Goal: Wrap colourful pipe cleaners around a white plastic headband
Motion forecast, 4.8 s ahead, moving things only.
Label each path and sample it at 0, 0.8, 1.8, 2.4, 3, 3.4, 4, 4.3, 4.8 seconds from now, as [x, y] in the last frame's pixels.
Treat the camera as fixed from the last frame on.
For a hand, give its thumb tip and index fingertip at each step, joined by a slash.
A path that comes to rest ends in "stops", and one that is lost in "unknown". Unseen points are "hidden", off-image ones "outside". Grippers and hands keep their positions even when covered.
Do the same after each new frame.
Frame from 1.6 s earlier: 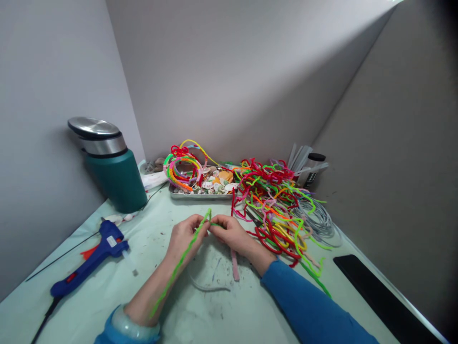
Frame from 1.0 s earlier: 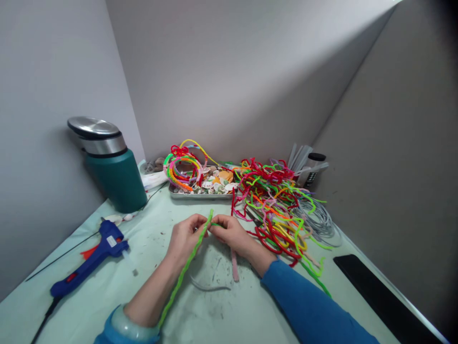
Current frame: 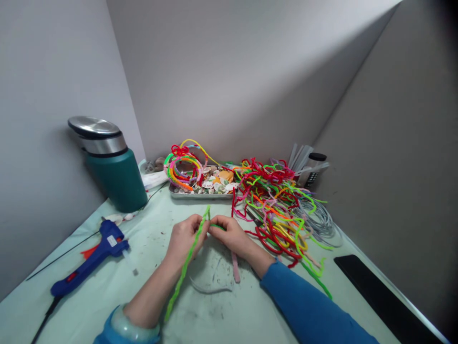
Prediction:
green pipe cleaner: [191, 252] [195, 223] [196, 226] [196, 202] [178, 202] [173, 212] [166, 226] [169, 233] [170, 235]
left hand: [208, 222]/[207, 230] [208, 223]/[210, 220] [205, 226]/[218, 217] [205, 227]/[216, 217] [205, 226]/[213, 221] [204, 226]/[212, 222] [205, 224]/[209, 226] stops

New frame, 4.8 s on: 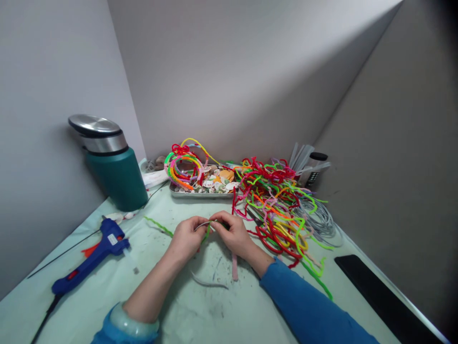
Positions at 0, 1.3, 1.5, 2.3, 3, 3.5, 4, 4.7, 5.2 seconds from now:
green pipe cleaner: [171, 234] [204, 242] [204, 242] [195, 237] [198, 238] [196, 234] [204, 219] [209, 216] [213, 222]
white plastic headband, partly wrapped in pink: [207, 223] [207, 223] [206, 223] [206, 223] [208, 221] [210, 216] [212, 216] [216, 211] [214, 217]
left hand: [208, 226]/[211, 227] [209, 227]/[211, 226] [213, 226]/[211, 226] [206, 210]/[207, 217] [209, 213]/[210, 212] [208, 214]/[214, 212] [203, 212]/[210, 212] [217, 223]/[218, 236] [219, 225]/[221, 234]
right hand: [214, 224]/[210, 223] [214, 223]/[210, 224] [215, 223]/[210, 224] [213, 225]/[208, 227] [215, 224]/[209, 226] [218, 220]/[213, 221] [219, 219]/[215, 220] [225, 214]/[222, 216] [219, 219]/[216, 221]

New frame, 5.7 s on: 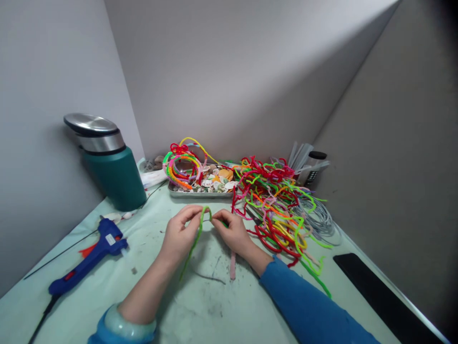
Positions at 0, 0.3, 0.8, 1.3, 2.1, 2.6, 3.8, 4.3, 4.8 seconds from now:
green pipe cleaner: [198, 234] [197, 244] [196, 248] [199, 249] [197, 247] [198, 243] [195, 228] [192, 224] [181, 224]
left hand: [202, 214]/[208, 212] [210, 226]/[207, 220] [207, 226]/[209, 226] [208, 226]/[210, 227] [206, 224]/[207, 229] [206, 224]/[204, 225] [208, 225]/[215, 222] [207, 224]/[212, 222] [207, 223]/[210, 224]

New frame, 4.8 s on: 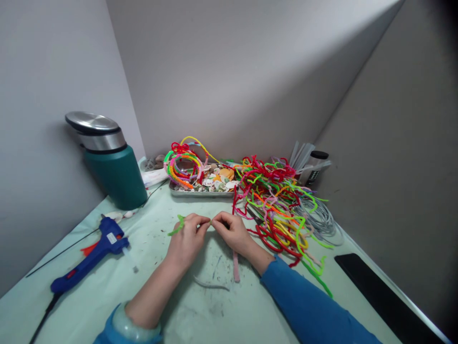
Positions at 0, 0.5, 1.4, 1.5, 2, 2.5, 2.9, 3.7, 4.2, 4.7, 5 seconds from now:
green pipe cleaner: [182, 223] [180, 218] [203, 238] [203, 238] [203, 239] [204, 240] [205, 241] [209, 249] [207, 245] [202, 242] [202, 242]

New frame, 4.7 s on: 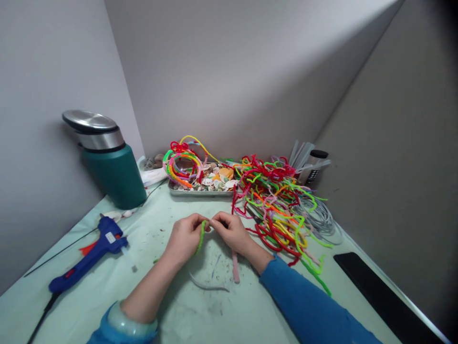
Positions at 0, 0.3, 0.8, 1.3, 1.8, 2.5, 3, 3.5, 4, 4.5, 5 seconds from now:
green pipe cleaner: [200, 242] [200, 242] [199, 237] [191, 241] [168, 235] [169, 235] [171, 233] stops
left hand: [205, 224]/[209, 227] [206, 224]/[210, 228] [209, 219]/[207, 231] [197, 206]/[208, 228] [211, 219]/[207, 232] [209, 218]/[202, 233] [208, 220]/[203, 235] [207, 220]/[201, 236] [208, 220]/[203, 232] [208, 217]/[202, 233] [208, 220]/[206, 226]

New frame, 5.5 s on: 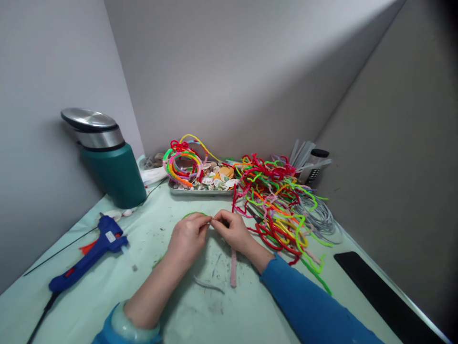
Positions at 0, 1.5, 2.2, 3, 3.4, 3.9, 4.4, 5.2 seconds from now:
green pipe cleaner: [188, 215] [205, 240] [205, 242] [208, 243] [208, 243] [202, 238] [197, 235] [209, 234]
left hand: [206, 223]/[214, 220] [213, 221]/[211, 230] [214, 220]/[207, 234] [209, 230]/[209, 232] [211, 230]/[208, 224] [214, 222]/[209, 222] [209, 211]/[214, 218] [213, 221]/[215, 219]

